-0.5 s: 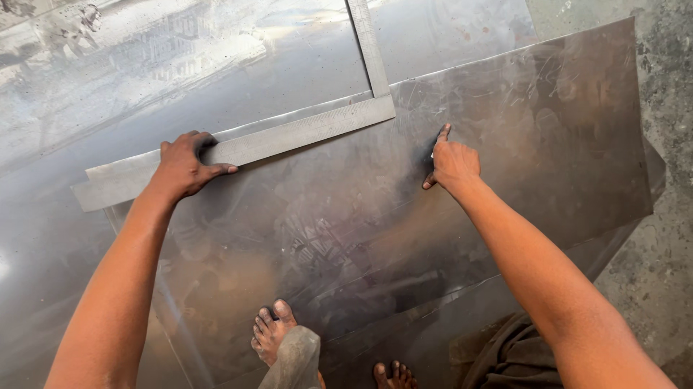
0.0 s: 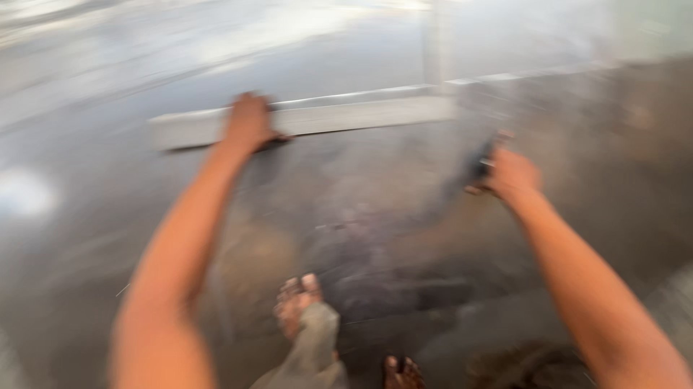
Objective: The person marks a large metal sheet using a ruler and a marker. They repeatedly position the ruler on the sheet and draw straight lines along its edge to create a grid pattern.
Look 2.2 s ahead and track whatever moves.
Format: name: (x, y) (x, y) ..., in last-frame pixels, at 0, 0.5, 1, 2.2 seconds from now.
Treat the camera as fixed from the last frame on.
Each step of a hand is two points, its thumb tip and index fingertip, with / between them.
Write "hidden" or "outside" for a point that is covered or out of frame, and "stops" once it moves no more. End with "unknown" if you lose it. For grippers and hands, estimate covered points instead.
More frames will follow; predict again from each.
L-shaped steel square ruler: (330, 118) (351, 111) (351, 109) (328, 118)
left hand: (296, 139)/(272, 105) (278, 96)/(278, 97) (286, 96)/(286, 95) (289, 148)/(265, 116)
right hand: (469, 191)/(503, 138) (461, 179)/(497, 159) (464, 178)/(502, 159) (466, 194)/(500, 130)

